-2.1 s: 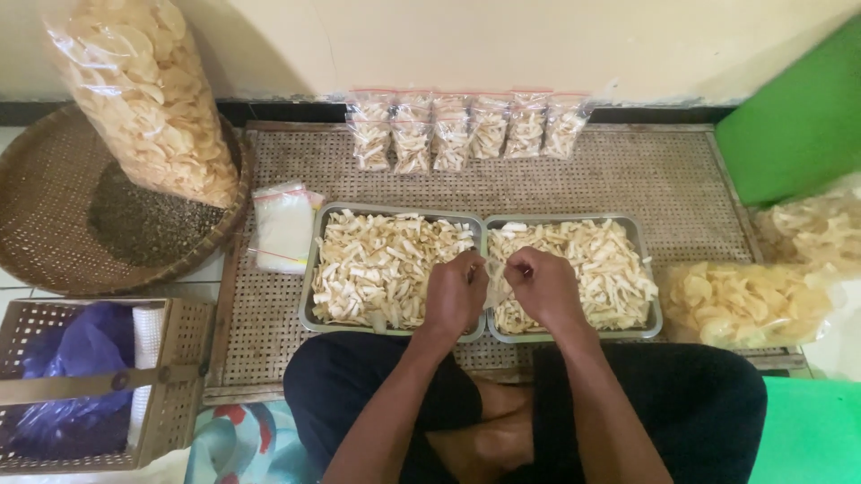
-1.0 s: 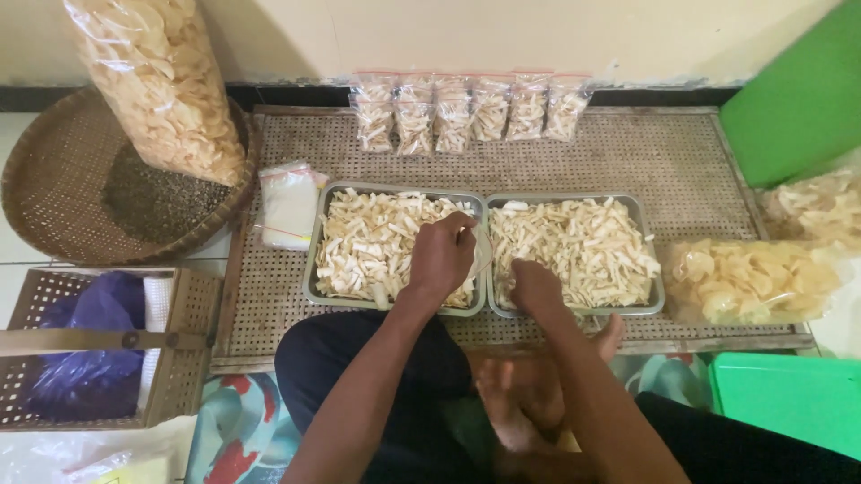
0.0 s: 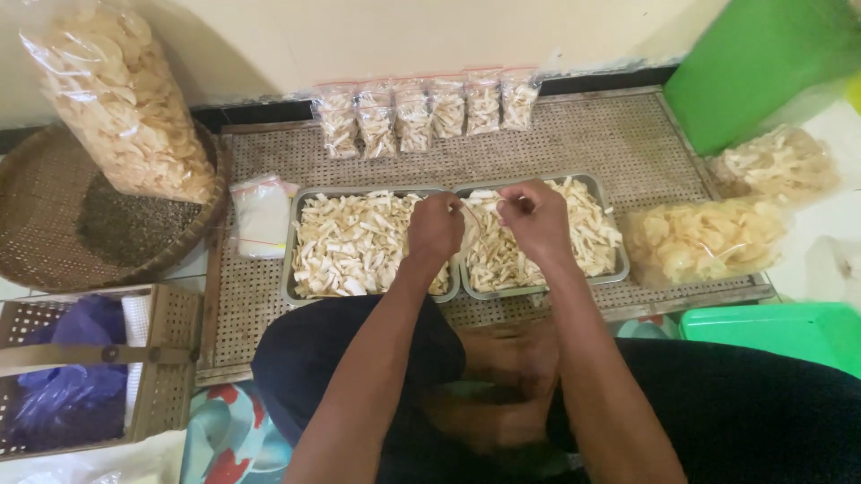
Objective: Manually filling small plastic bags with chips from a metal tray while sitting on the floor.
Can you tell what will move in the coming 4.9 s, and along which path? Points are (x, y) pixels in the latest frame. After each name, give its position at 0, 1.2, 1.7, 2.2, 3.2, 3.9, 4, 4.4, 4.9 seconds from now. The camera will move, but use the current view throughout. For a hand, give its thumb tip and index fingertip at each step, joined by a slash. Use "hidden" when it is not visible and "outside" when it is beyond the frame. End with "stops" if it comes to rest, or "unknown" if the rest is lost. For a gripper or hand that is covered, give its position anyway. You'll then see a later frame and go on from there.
small clear zip bag with red seal: (470, 227) (496, 194) (497, 206) (498, 207) (478, 202) (483, 196) (484, 196) (480, 195) (465, 179)
left hand: (456, 212)/(460, 206) (484, 177)/(488, 174) (487, 188)/(484, 181) (489, 200)/(484, 192) (467, 193)/(472, 191) (472, 188)/(475, 185) (472, 187)/(476, 184) (470, 185)/(473, 181) (453, 166)/(462, 166)
right hand: (503, 203)/(502, 195) (504, 186)/(498, 183) (497, 191)/(500, 188) (497, 189)/(499, 186) (497, 217)/(496, 212) (488, 257)/(480, 246) (486, 261)/(480, 250) (493, 257)/(492, 254) (489, 262)/(492, 260)

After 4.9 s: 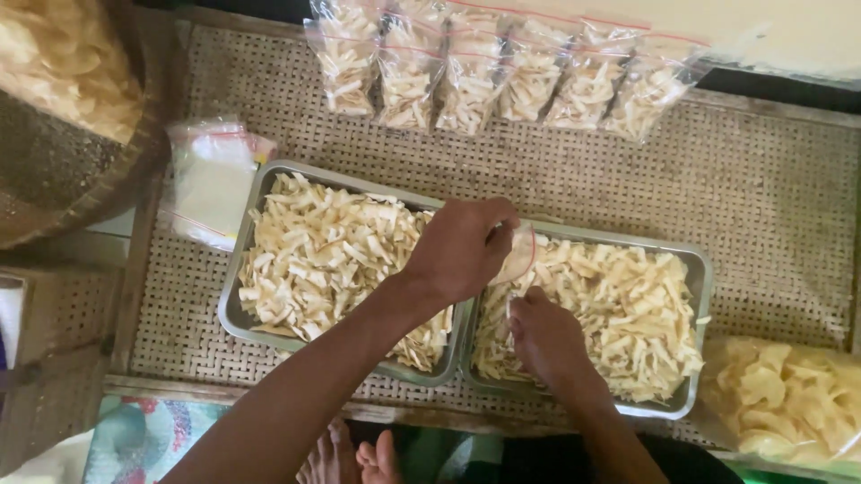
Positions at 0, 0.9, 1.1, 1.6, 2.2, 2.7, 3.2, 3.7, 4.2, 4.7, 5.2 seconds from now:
small clear zip bag with red seal: (517, 254) (517, 223) (510, 216) (497, 238) (489, 291) (506, 294) (500, 298) (504, 295) (482, 278) (482, 259) (478, 261)
left hand: (505, 230)/(519, 227) (508, 192)/(527, 200) (502, 188)/(522, 186) (483, 211)/(491, 208) (477, 271)/(478, 267) (499, 264)/(504, 264) (498, 268)/(503, 268) (492, 275)/(497, 259) (475, 243)/(469, 268) (469, 229)/(472, 242) (465, 235)/(474, 238)
right hand: (513, 328)/(517, 324) (500, 324)/(515, 298) (507, 336)/(517, 310) (514, 342)/(514, 329) (536, 326)/(541, 314) (585, 331)/(595, 320) (510, 281)/(523, 262) (525, 281)/(525, 270) (496, 327)/(507, 294) (507, 320)/(511, 309) (522, 321)/(520, 311)

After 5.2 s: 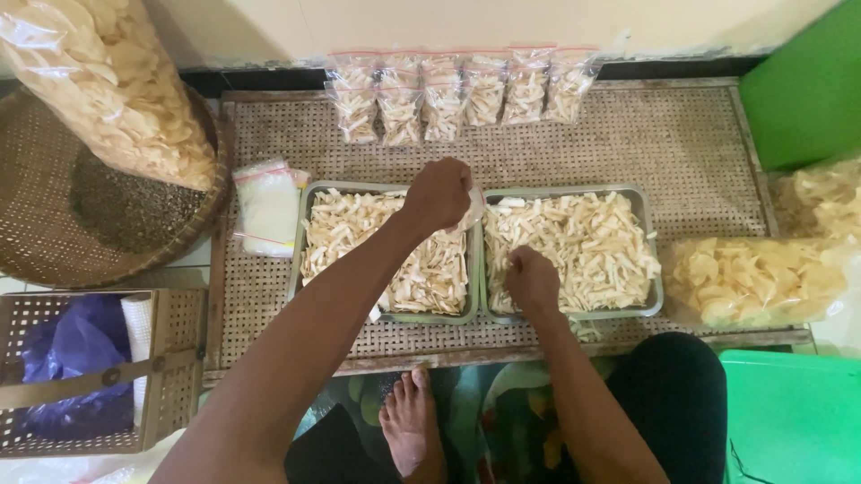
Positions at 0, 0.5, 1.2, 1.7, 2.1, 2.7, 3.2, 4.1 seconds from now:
small clear zip bag with red seal: (472, 210) (474, 210) (479, 220) (480, 221) (482, 229) (486, 224) (492, 224) (453, 214)
left hand: (460, 191)/(467, 194) (465, 195)/(470, 195) (471, 196)/(475, 201) (473, 197)/(476, 204) (483, 211)/(483, 218) (484, 199)/(482, 209) (476, 206)/(487, 193) (441, 222)/(438, 223)
right hand: (516, 268)/(513, 263) (506, 276)/(505, 270) (518, 267)/(518, 261) (520, 232)/(527, 222) (493, 217)/(487, 210) (492, 202)/(497, 194) (507, 215)/(504, 210) (483, 265)/(493, 269)

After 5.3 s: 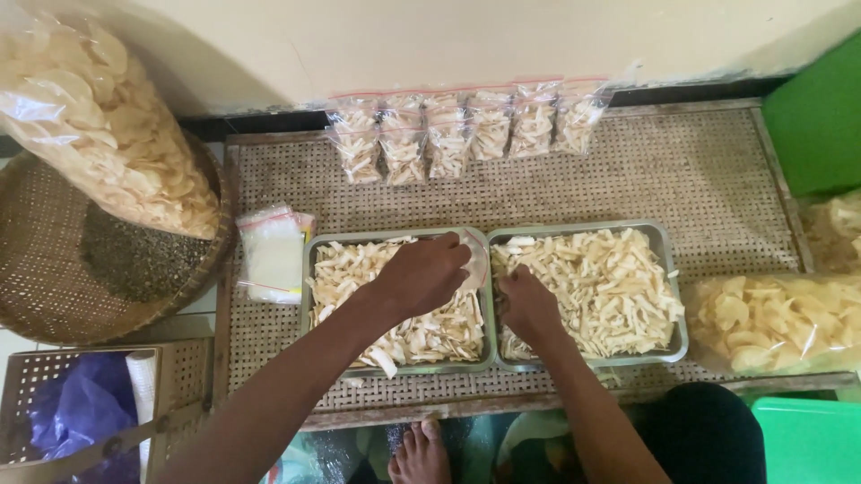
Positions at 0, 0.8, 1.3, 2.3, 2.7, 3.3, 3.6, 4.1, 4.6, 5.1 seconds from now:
small clear zip bag with red seal: (474, 262) (482, 279) (487, 283) (488, 282) (486, 280) (490, 277) (489, 276) (480, 269) stops
long white chip piece: (385, 362) (385, 362) (385, 362) (385, 362) (385, 362) (385, 362) (385, 362) (385, 362) (387, 365) (403, 357)
left hand: (460, 271)/(461, 266) (466, 291)/(466, 282) (477, 290)/(478, 287) (474, 286)/(477, 281) (471, 283)/(477, 280) (476, 281)/(481, 280) (477, 279)/(479, 278) (470, 269)/(473, 272) stops
right hand: (505, 305)/(504, 296) (525, 279)/(528, 287) (496, 269)/(501, 269) (505, 348)/(509, 337) (510, 345)/(513, 339) (501, 267)/(505, 260) (501, 264)/(503, 270) (524, 261)/(533, 264) (376, 378)/(402, 346) (398, 358)/(401, 356)

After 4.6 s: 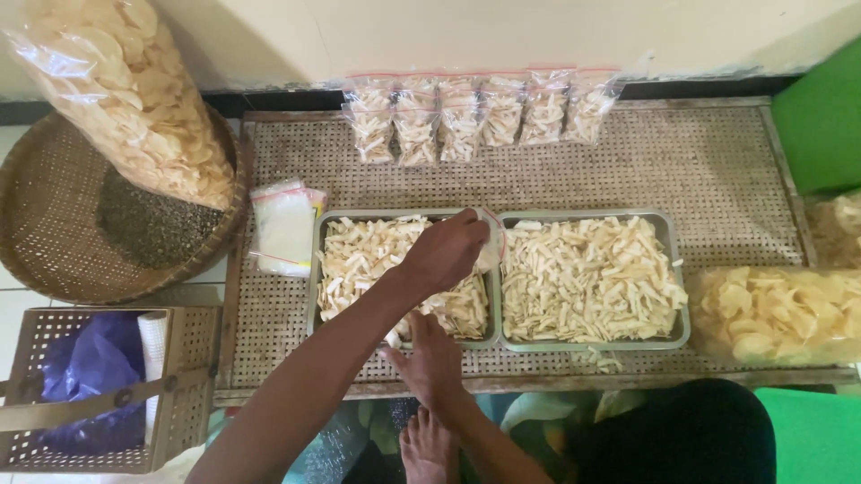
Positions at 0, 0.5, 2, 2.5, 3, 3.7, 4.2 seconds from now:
left hand: (478, 236)/(481, 246) (477, 243)/(480, 243) (475, 249)/(482, 253) (485, 239)/(476, 244) (471, 230)/(481, 219) (468, 212)/(473, 225) (480, 212)/(482, 229)
right hand: (382, 349)/(408, 319) (404, 331)/(406, 330) (511, 246)/(513, 238) (535, 256)/(541, 251) (517, 285)/(531, 278) (531, 285)/(532, 284) (505, 240)/(514, 242)

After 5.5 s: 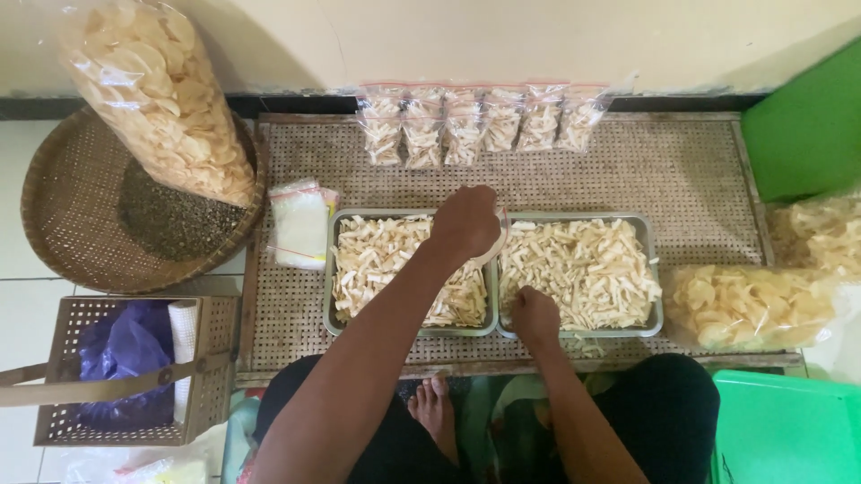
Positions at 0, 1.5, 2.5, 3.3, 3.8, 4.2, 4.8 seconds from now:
small clear zip bag with red seal: (495, 235) (509, 247) (510, 248) (501, 242) stops
left hand: (481, 215)/(488, 220) (502, 217)/(503, 229) (498, 217)/(502, 228) (494, 224)/(496, 225) stops
right hand: (517, 303)/(518, 303) (524, 247)/(524, 234) (527, 223)/(529, 234) (516, 312)/(520, 305) (505, 317)/(513, 303) (522, 303)/(525, 299) (544, 224)/(557, 220)

